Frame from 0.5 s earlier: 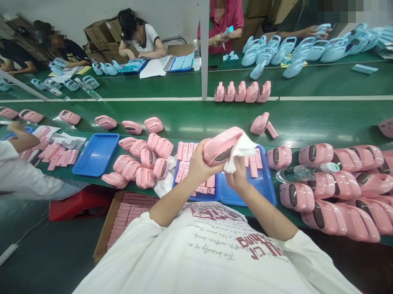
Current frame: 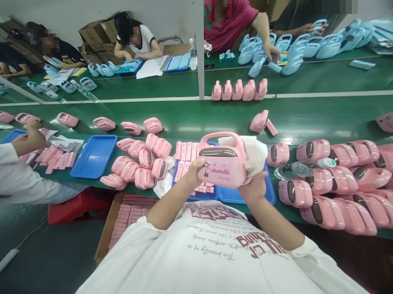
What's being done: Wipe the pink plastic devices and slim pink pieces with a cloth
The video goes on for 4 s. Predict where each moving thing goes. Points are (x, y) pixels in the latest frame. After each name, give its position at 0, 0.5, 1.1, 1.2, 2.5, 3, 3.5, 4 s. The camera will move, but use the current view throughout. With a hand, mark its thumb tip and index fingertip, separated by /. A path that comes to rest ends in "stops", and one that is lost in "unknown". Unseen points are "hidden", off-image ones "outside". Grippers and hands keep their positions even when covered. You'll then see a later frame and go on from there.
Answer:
pink plastic device with handle: (222, 162) (219, 158) (217, 155) (218, 155) (214, 160) (206, 158) (202, 155) (207, 148)
white wiping cloth: (254, 156) (212, 171) (237, 160) (238, 160) (225, 179) (215, 158) (227, 177) (237, 173)
right hand: (259, 173)/(238, 154) (209, 183)/(201, 177) (241, 154)/(231, 143) (242, 153)/(230, 144) (227, 162)/(215, 160) (218, 177)/(208, 165) (226, 165)/(227, 174) (234, 163)/(236, 161)

